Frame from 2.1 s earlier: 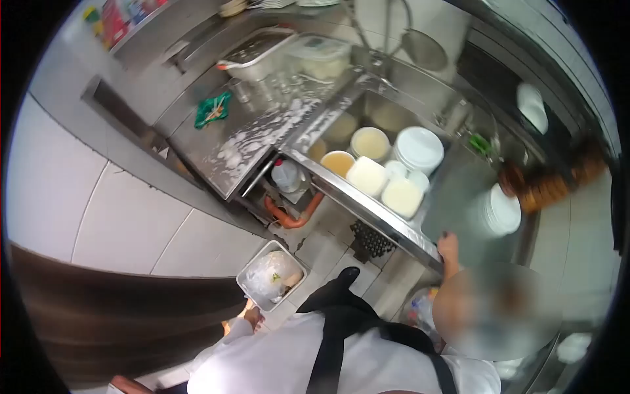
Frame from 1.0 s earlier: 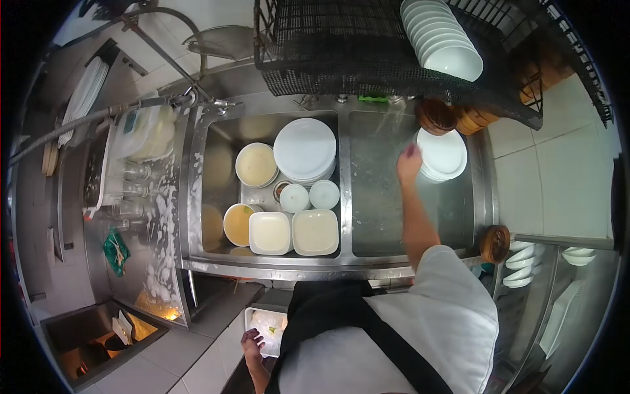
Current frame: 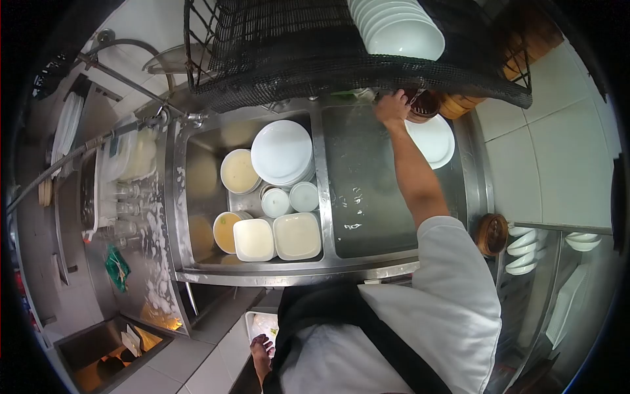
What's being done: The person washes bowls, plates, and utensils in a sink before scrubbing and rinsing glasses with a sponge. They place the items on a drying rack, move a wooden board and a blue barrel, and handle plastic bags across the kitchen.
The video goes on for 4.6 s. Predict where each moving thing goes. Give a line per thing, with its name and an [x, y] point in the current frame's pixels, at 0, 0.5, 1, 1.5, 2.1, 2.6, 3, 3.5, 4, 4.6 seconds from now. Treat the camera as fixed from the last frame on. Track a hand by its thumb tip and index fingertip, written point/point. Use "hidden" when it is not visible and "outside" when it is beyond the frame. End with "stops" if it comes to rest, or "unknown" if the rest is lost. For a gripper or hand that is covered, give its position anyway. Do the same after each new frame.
square white bowl: [129, 341] [129, 341] [129, 341] [129, 341] [129, 341] [129, 341] [128, 341] [135, 340] [131, 328] [141, 269]
metal spoon: hidden hidden hidden hidden [129, 339] [129, 339] [128, 337] [139, 337] [136, 324] [149, 268]
rectangular white plate: [136, 339] [136, 339] [136, 339] [136, 339] [136, 339] [136, 339] [134, 333] [144, 332] [142, 319] [159, 267]
left hand: [262, 336]/[264, 335] [267, 338]/[270, 335] [254, 337]/[257, 335] [255, 333]/[261, 333] [192, 323]/[196, 321] [134, 331]/[138, 334] [132, 343]/[140, 344] [138, 343]/[142, 342] [138, 330]/[143, 331] [149, 280]/[153, 284]
right hand: [379, 107]/[390, 100] [393, 109]/[398, 101] [405, 117]/[398, 98] [402, 116]/[400, 106] [391, 204]/[393, 201] [354, 202]/[360, 199] [300, 218]/[308, 216] [293, 229]/[299, 227] [298, 225]/[302, 225] [280, 218]/[285, 215]

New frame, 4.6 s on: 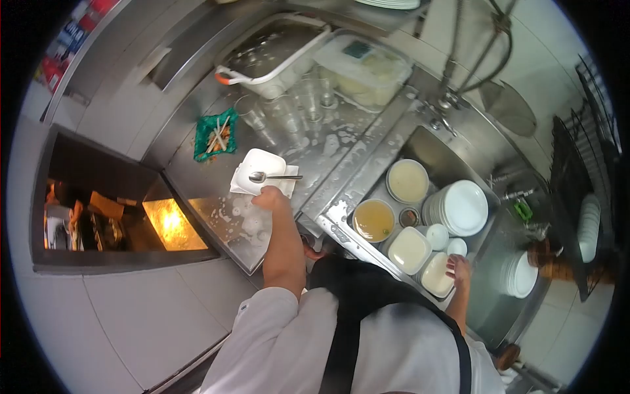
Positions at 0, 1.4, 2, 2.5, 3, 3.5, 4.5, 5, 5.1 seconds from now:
square white bowl: [261, 170] [336, 180] [415, 201] [477, 204] [483, 198] [483, 195] [454, 255] [438, 275] [438, 275]
metal spoon: [273, 177] hidden hidden hidden hidden hidden [465, 239] [489, 231] [493, 214]
left hand: [262, 189]/[257, 194] [333, 207]/[321, 182] [417, 216]/[415, 203] [473, 198]/[464, 200] [413, 190]/[414, 185] [292, 294]/[288, 299] [389, 247]/[389, 247] [443, 257]/[440, 251] [436, 251]/[434, 246]
right hand: [452, 256]/[450, 256] [415, 202]/[413, 198] [511, 209]/[512, 206] [492, 208]/[493, 208] [495, 194]/[497, 191] [492, 196]/[492, 195] [474, 248]/[467, 239] [488, 218]/[482, 216] [498, 204]/[490, 201]

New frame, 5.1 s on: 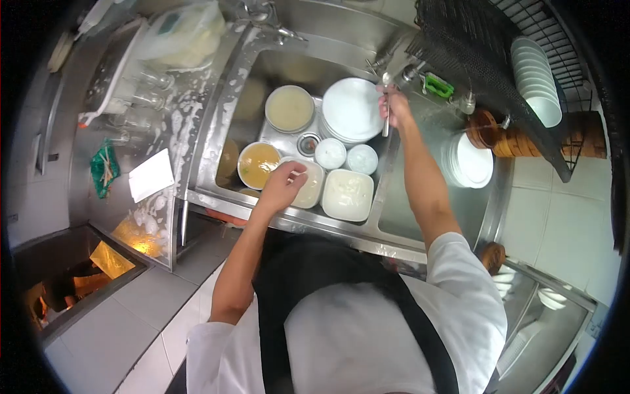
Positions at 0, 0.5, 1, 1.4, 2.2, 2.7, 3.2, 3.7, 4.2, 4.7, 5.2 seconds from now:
metal spoon: [386, 102] [401, 100] [255, 153] hidden hidden hidden hidden hidden hidden hidden hidden
rectangular white plate: [151, 175] [151, 175] [151, 175] [145, 180] hidden [104, 5] [94, 5] stops
green and blue sponge: [167, 23] [167, 23] [167, 23] [167, 23] [167, 23] [167, 23] [167, 23] [167, 23] [167, 23] [169, 25] [193, 49]
clear drinking glass: [138, 119] [138, 119] [138, 119] [138, 119] [138, 119] [138, 119] [138, 119] [138, 119] [138, 119] [138, 119] [175, 119]
left hand: [303, 177]/[301, 171] [186, 222]/[188, 221] [132, 204]/[126, 207] [127, 193]/[127, 195] unknown
right hand: [387, 89]/[376, 90] [395, 57]/[387, 71] [243, 134]/[247, 144] [89, 81]/[92, 81] [306, 150]/[303, 146] [419, 193]/[416, 197] [419, 195]/[415, 197] [296, 134]/[294, 127] [154, 30]/[159, 23] [175, 33]/[173, 22] [199, 55]/[198, 37]

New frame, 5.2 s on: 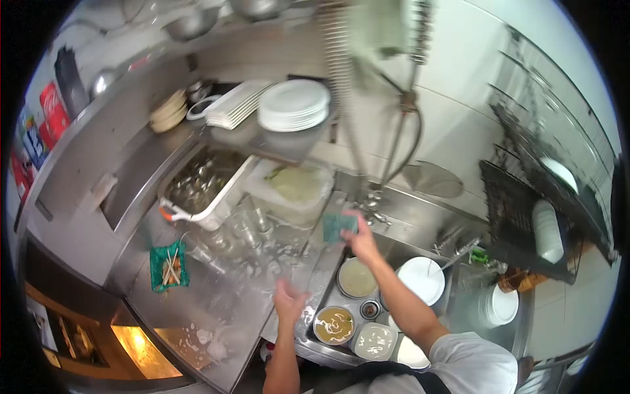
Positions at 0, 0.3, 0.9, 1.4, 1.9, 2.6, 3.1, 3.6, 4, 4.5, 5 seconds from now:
green and blue sponge: [340, 228] [382, 317] [391, 310] [407, 292] [390, 306] [286, 181] [225, 195] [250, 257] [273, 303] [344, 322] [352, 355]
clear drinking glass: [289, 273] [366, 317] [368, 302] [388, 291] [370, 303] [233, 293] [185, 311] stops
clear drinking glass: [200, 251] [200, 251] [200, 251] [200, 251] [200, 251] [200, 251] [200, 251] [205, 256] [275, 295] [342, 310] [344, 308]
left hand: [307, 293]/[289, 282] [369, 325]/[364, 319] [367, 293]/[365, 297] [381, 281]/[380, 283] [365, 295]/[367, 292] [253, 299]/[229, 295] [201, 316]/[185, 318] [223, 336]/[207, 331] [250, 299]/[246, 292] [325, 310]/[315, 305] [325, 320]/[331, 320]
right hand: [342, 234]/[344, 217] [381, 307]/[374, 301] [394, 320]/[387, 306] [403, 307]/[397, 296] [407, 305]/[398, 298] [283, 192]/[286, 179] [236, 203]/[228, 193] [199, 264]/[197, 257] [274, 297]/[269, 291] [357, 322]/[341, 315] [363, 350]/[354, 351]

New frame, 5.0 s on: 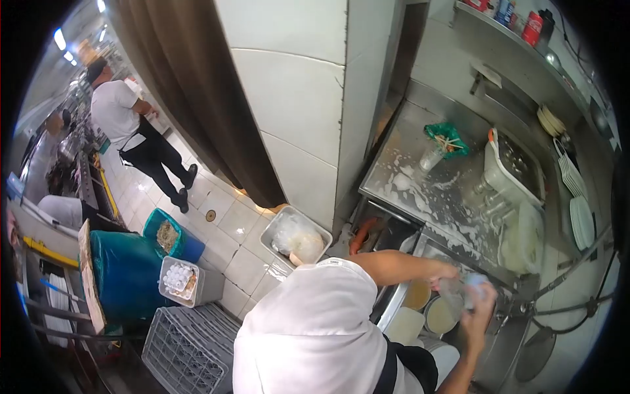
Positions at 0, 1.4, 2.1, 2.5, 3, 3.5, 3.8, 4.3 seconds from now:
green and blue sponge: [474, 289] hidden [487, 267] [481, 318] [468, 329] [482, 312] [491, 272] [513, 233]
clear drinking glass: [457, 294] [450, 172] stops
clear drinking glass: hidden [493, 200] [487, 270] [480, 308] [462, 319] [464, 291] [466, 277] [483, 232]
left hand: [459, 276]/[455, 282] [455, 184]/[446, 166] [488, 239]/[486, 240] [487, 290]/[489, 283] [471, 300]/[468, 302] [467, 282]/[464, 287] [473, 258]/[470, 263] [468, 242]/[475, 227]
right hand: [472, 298]/[478, 289] [498, 201]/[500, 202] [487, 270]/[489, 267] [477, 322]/[483, 315] [462, 332]/[476, 324] [475, 315]/[488, 305] [488, 285]/[496, 271] [517, 227]/[519, 230]

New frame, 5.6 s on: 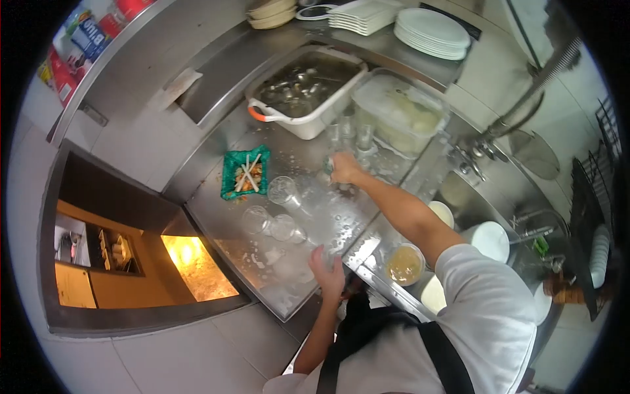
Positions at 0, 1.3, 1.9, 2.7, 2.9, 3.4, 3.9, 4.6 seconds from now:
green and blue sponge: [331, 164] [494, 259] [451, 237] [439, 231] [436, 230] [429, 226] [488, 260] [502, 265]
clear drinking glass: [321, 169] [456, 259] [439, 249] [315, 213] stops
clear drinking glass: [365, 134] [365, 134] [365, 134] [365, 136] [365, 139] [414, 220] [468, 249] [486, 257]
left hand: [337, 257]/[319, 246] [446, 258]/[450, 259] [434, 262]/[429, 243] [329, 225]/[307, 219] [342, 238]/[319, 231] [401, 211]/[397, 206] [463, 238]/[459, 239] [488, 270]/[489, 261]
right hand: [335, 179]/[333, 169] [485, 275]/[487, 257] [446, 239]/[441, 231] [360, 132]/[361, 125] [363, 140]/[366, 132] [431, 225]/[427, 215] [483, 272]/[484, 259] [500, 260]/[495, 255]

